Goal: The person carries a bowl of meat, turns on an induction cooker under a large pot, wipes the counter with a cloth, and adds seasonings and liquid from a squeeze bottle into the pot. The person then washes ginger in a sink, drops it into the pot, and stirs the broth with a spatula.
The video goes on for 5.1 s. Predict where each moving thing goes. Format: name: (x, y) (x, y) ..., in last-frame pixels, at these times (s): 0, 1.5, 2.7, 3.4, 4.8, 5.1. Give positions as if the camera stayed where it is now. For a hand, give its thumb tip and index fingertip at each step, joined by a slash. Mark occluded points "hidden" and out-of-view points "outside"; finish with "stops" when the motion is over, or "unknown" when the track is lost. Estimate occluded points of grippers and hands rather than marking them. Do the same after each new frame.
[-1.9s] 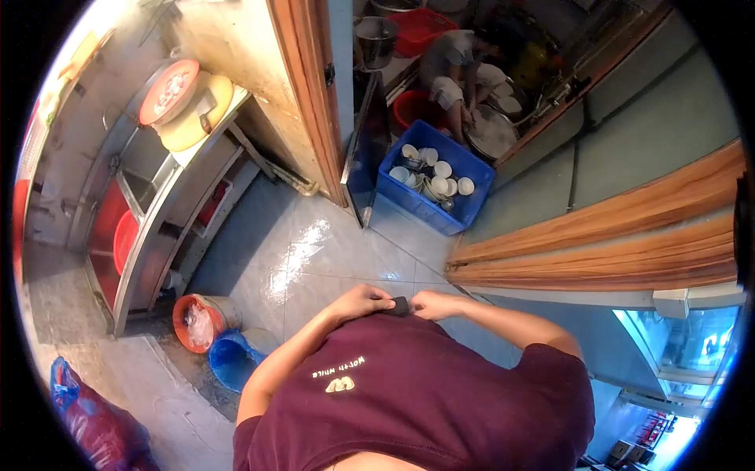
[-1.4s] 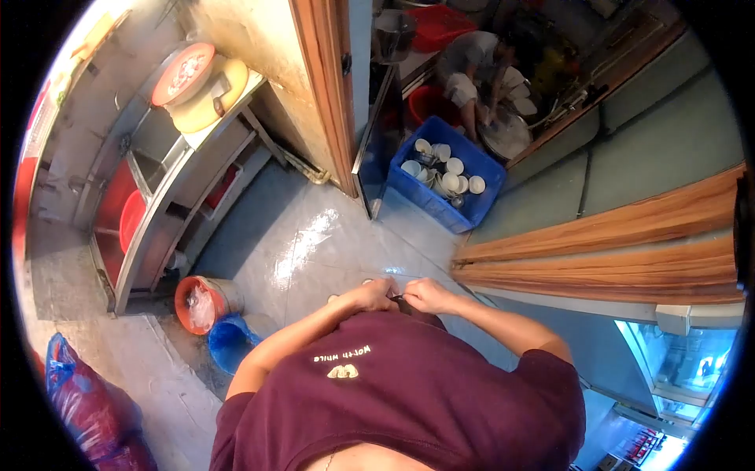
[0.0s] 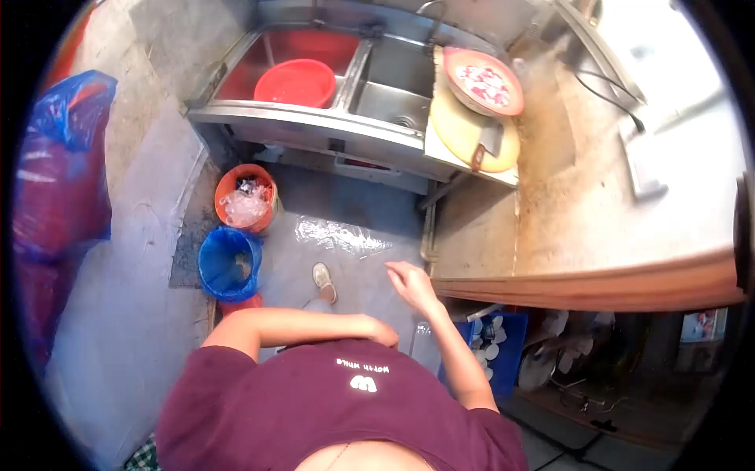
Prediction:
pink colander bowl of chopped meat: (484, 84) (483, 82) (470, 57) (477, 60) (476, 51) (475, 57)
left hand: (387, 357)/(390, 354) (462, 59)/(450, 55) (463, 40)/(467, 42) (485, 41)/(489, 45) (477, 29)/(481, 34) (470, 25)/(471, 27)
right hand: (392, 269)/(390, 260) (514, 104)/(514, 108) (481, 76)/(483, 80) (481, 80)/(481, 87) (493, 70)/(497, 79) (499, 98)/(502, 105)

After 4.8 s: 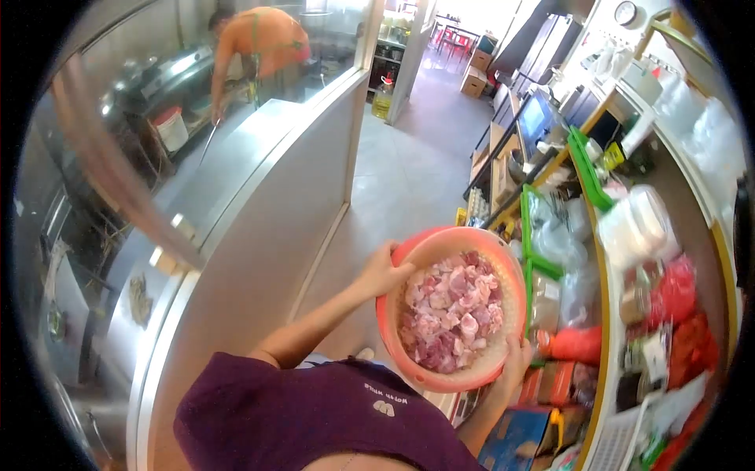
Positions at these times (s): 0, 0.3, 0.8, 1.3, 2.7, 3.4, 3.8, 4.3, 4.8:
pink colander bowl of chopped meat: (452, 310) (461, 321) (452, 315) (461, 342) (469, 345) (456, 336) (455, 354) outside outside
left hand: (411, 269)/(401, 255) (417, 287)/(402, 273) (413, 276)/(402, 262) (407, 323)/(389, 314) (428, 335)/(402, 328) (414, 329)/(395, 318) (320, 461)/(307, 456) outside outside
right hand: (511, 336)/(512, 332) (504, 326)/(502, 322) (503, 330)/(504, 326) (496, 316)/(493, 313) (488, 304)/(486, 302) (487, 309)/(484, 304) (486, 355)/(484, 345) outside outside

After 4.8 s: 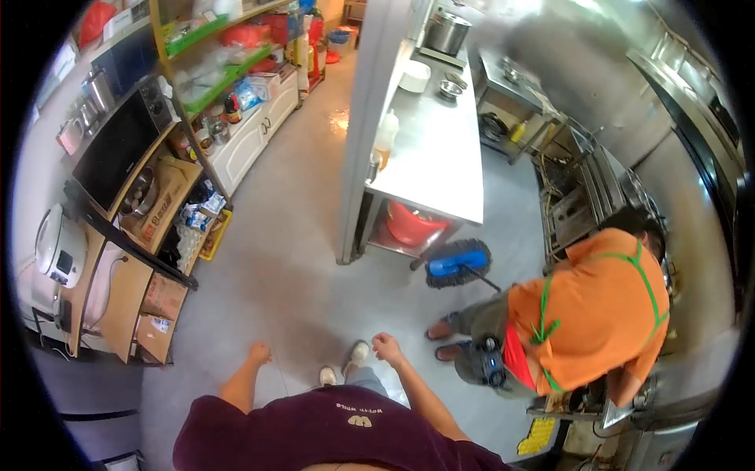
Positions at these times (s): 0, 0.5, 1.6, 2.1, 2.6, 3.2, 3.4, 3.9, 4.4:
left hand: (268, 346)/(270, 350) (267, 308)/(270, 312) (340, 238)/(336, 243) (340, 229)/(336, 233) (395, 255)/(388, 259) (459, 228)/(455, 233) (481, 204)/(480, 208) (500, 165)/(497, 167) (522, 158)/(519, 159)
right hand: (373, 339)/(372, 340) (370, 255)/(371, 258) (407, 330)/(405, 334) (407, 355)/(404, 359) (439, 368)/(436, 370) (480, 364)/(479, 366) (511, 334)/(510, 337) (533, 306)/(533, 310) (565, 251)/(564, 254)

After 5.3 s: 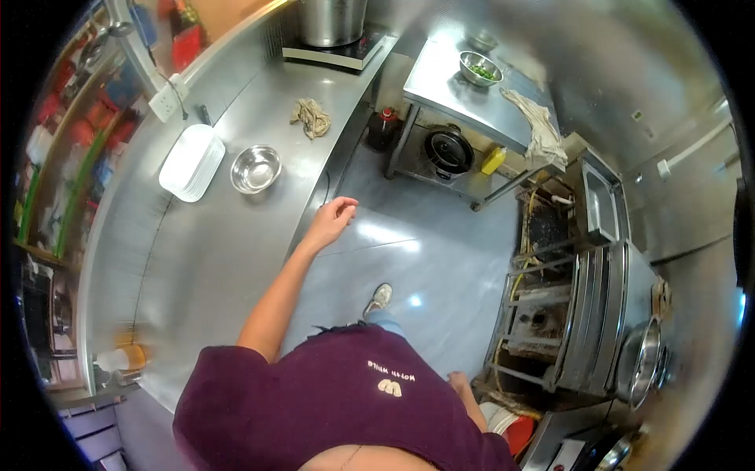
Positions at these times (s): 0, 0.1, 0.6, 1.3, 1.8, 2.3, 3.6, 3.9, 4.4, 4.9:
left hand: (352, 208)/(355, 205) (358, 199)/(359, 198) (338, 159)/(340, 163) (336, 138)/(340, 146) (382, 191)/(382, 200) (375, 166)/(371, 173) (393, 177)/(388, 184) (393, 179)/(385, 185) (397, 170)/(388, 173) (400, 179)/(392, 182)
right hand: (447, 375)/(445, 376) (461, 340)/(458, 341) (423, 156)/(420, 153) (392, 35)/(385, 23) (393, 30)/(381, 17) (395, 24)/(386, 8) (403, 19)/(394, 3) (403, 17)/(395, 1) stops

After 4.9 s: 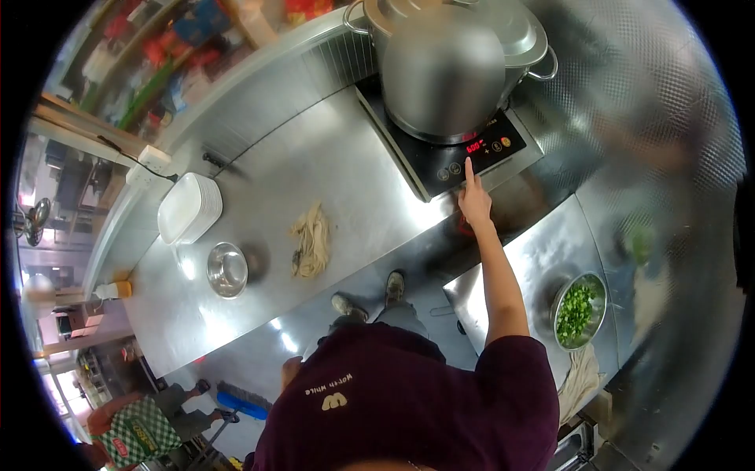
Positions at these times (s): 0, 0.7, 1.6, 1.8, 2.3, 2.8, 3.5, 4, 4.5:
beige cloth: (310, 241) (310, 241) (318, 242) (321, 243) (328, 239) (327, 244) (326, 239) (331, 245) (333, 246)
left hand: (303, 363)/(301, 358) (301, 354)/(305, 353) (306, 383)/(307, 380) (287, 372)/(292, 371) (275, 372)/(280, 371) (296, 388)/(304, 387) (307, 390)/(313, 388) (304, 391)/(310, 388) (309, 398)/(316, 397)
right hand: (466, 192)/(471, 160) (475, 195)/(482, 167) (313, 257)/(304, 235) (315, 258)/(308, 241) (317, 255)/(308, 240) (323, 263)/(312, 244) (320, 261)/(310, 240) (329, 269)/(317, 247) (331, 269)/(320, 249)

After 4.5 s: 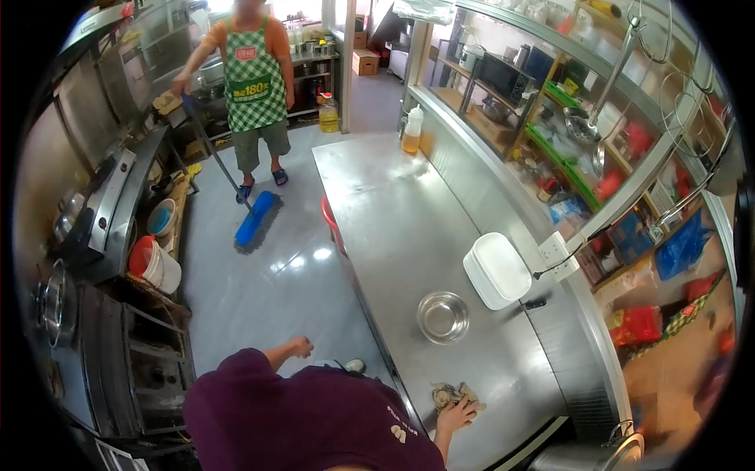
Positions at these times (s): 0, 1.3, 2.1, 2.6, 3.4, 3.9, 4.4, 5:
beige cloth: (454, 398) (484, 418) outside outside (655, 457) (465, 327) (431, 299) (421, 258)
steel pot lid: (628, 452) (628, 452) (628, 452) outside (638, 464) (457, 339) (422, 302) (418, 256)
left hand: (311, 348)/(309, 353) (321, 354)/(322, 351) (324, 373)/(329, 365) (327, 381)/(330, 375) (315, 375)/(313, 376) (307, 336)/(305, 340) (243, 326)/(242, 331) (264, 232)/(265, 237)
right hand: (452, 405)/(467, 398) (489, 426)/(501, 415) outside outside (654, 456)/(665, 446) (462, 340)/(480, 330) (439, 316)/(456, 308) (405, 195)/(413, 187)

